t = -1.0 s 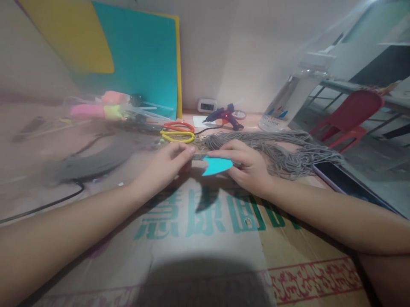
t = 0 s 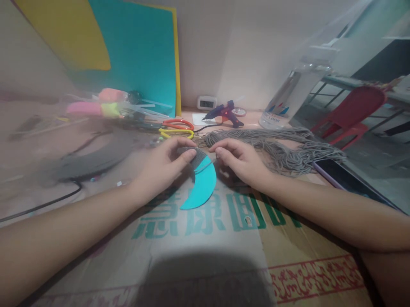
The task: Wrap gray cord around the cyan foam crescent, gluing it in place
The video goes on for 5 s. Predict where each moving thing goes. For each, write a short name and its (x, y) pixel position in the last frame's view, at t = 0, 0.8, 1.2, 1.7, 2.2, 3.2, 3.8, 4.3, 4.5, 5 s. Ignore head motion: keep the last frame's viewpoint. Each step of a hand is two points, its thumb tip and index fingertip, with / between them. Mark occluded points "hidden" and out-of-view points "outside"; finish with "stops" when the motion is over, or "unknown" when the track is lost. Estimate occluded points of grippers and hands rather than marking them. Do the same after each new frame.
cyan foam crescent: (206, 173) (211, 180) (212, 181) (211, 178) (211, 173) (212, 177) (212, 176) (210, 174) (203, 175) (206, 157)
gray cord: (205, 168) (211, 182) (212, 183) (212, 180) (212, 177) (214, 179) (215, 180) (212, 176) (205, 181) (205, 172)
left hand: (195, 152)/(194, 148) (199, 156)/(192, 164) (200, 158)/(193, 165) (200, 154)/(191, 163) (197, 152)/(192, 160) (199, 155)/(191, 163) (200, 154)/(191, 163) (199, 152)/(191, 160) (194, 144)/(191, 154) (186, 137)/(192, 145)
right hand: (215, 151)/(212, 154) (210, 162)/(213, 168) (211, 162)/(213, 169) (213, 153)/(222, 169) (215, 150)/(208, 159) (220, 143)/(221, 153) (222, 147)/(231, 159) (213, 156)/(218, 162) (209, 165)/(214, 168) (218, 151)/(219, 155)

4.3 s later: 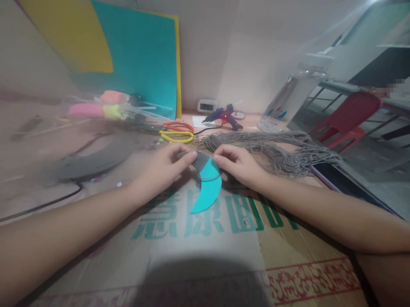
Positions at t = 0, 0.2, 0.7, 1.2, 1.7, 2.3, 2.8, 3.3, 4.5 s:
cyan foam crescent: (209, 176) (203, 177) (206, 159) (200, 170) (200, 172) (204, 170) (204, 171) (205, 173) (206, 174)
gray cord: (211, 178) (204, 183) (204, 174) (202, 185) (202, 187) (206, 184) (208, 187) (211, 190) (204, 187)
left hand: (198, 154)/(190, 161) (194, 147)/(191, 156) (187, 139)/(192, 147) (194, 149)/(188, 158) (194, 150)/(189, 159) (194, 151)/(191, 156) (195, 152)/(192, 158) (195, 153)/(193, 160) (197, 155)/(195, 160)
right hand: (213, 158)/(217, 164) (209, 167)/(213, 170) (217, 153)/(218, 158) (209, 162)/(211, 166) (209, 163)/(212, 168) (211, 160)/(213, 165) (216, 151)/(222, 161) (227, 144)/(225, 142) (260, 126)/(261, 128)

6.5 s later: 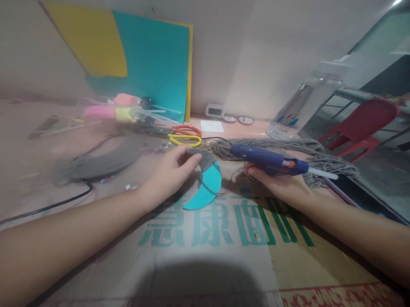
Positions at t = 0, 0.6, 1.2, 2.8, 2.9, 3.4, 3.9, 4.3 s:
blue hot glue gun: (268, 160) (249, 180) (247, 181) (248, 178) (250, 177) (251, 175) (253, 173) (253, 171)
right hand: (246, 168)/(246, 169) (235, 189)/(243, 186) (233, 189)/(245, 186) (234, 186)/(249, 185) (236, 183)/(246, 182) (237, 182)/(250, 182) (240, 180)/(250, 179) (240, 178)/(254, 179)

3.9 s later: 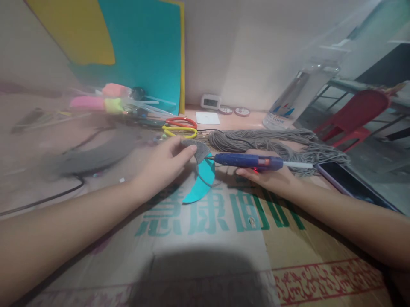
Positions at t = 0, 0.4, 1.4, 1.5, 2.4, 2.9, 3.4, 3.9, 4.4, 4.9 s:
cyan foam crescent: (206, 169) (206, 169) (206, 167) (206, 167) (208, 169) (208, 170) (208, 166) (206, 159) stops
blue hot glue gun: (248, 162) (248, 161) (250, 157) (250, 157) (257, 95) (223, 108) (227, 109) stops
gray cord: (208, 185) (208, 185) (208, 185) (208, 185) (208, 185) (208, 185) (208, 185) (206, 171) (206, 165) (208, 160)
left hand: (196, 146)/(190, 155) (196, 146)/(193, 153) (196, 146)/(190, 156) (196, 146)/(189, 157) (198, 147)/(193, 156) (200, 148)/(194, 158) (198, 145)/(193, 154) (193, 141)/(190, 150) (195, 142)/(197, 142) (195, 144)/(195, 146)
right hand: (235, 170)/(246, 170) (236, 168)/(250, 169) (239, 163)/(253, 165) (239, 162)/(252, 164) (248, 110)/(247, 111) (222, 116)/(226, 117) (228, 124)/(226, 125) (208, 169)/(210, 170) (212, 165)/(211, 160) (218, 160)/(217, 160)

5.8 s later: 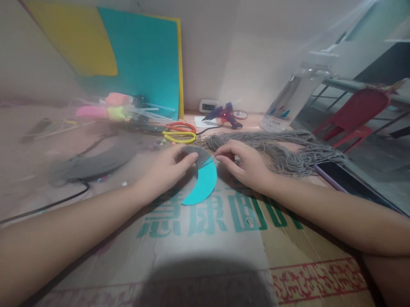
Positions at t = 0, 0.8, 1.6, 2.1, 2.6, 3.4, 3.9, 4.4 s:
cyan foam crescent: (206, 172) (207, 174) (208, 176) (209, 176) (207, 164) (218, 166) stops
gray cord: (208, 163) (209, 162) (209, 163) (209, 164) (206, 153) (211, 156) stops
left hand: (198, 155)/(201, 156) (199, 155)/(198, 161) (201, 158)/(200, 162) (202, 158)/(199, 162) (193, 148)/(189, 158) (201, 158)/(197, 163) (203, 159)/(197, 165) (203, 160)/(199, 167)
right hand: (218, 157)/(216, 159) (220, 154)/(218, 156) (219, 155)/(217, 157) (217, 157)/(215, 158) (213, 159)/(218, 170) (220, 155)/(226, 166) stops

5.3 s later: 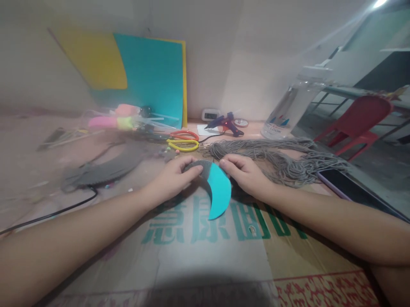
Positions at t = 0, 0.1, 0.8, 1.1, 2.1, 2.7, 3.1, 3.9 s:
cyan foam crescent: (218, 181) (217, 182) (218, 185) (217, 185) (217, 185) (218, 189) (216, 175) (214, 168)
gray cord: (211, 168) (211, 169) (214, 171) (213, 172) (212, 172) (212, 175) (207, 163) (209, 157)
left hand: (204, 167)/(199, 176) (204, 168)/(199, 176) (203, 172)/(203, 175) (203, 172)/(203, 176) (203, 171)/(202, 178) (205, 175)/(202, 182) (200, 162)/(199, 169) (197, 157)/(196, 162)
right hand: (219, 162)/(227, 175) (222, 158)/(224, 166) (217, 165)/(210, 157) (216, 165)/(211, 158) (216, 166)/(212, 164) (214, 168)/(215, 170) (220, 158)/(226, 173) (219, 161)/(225, 173)

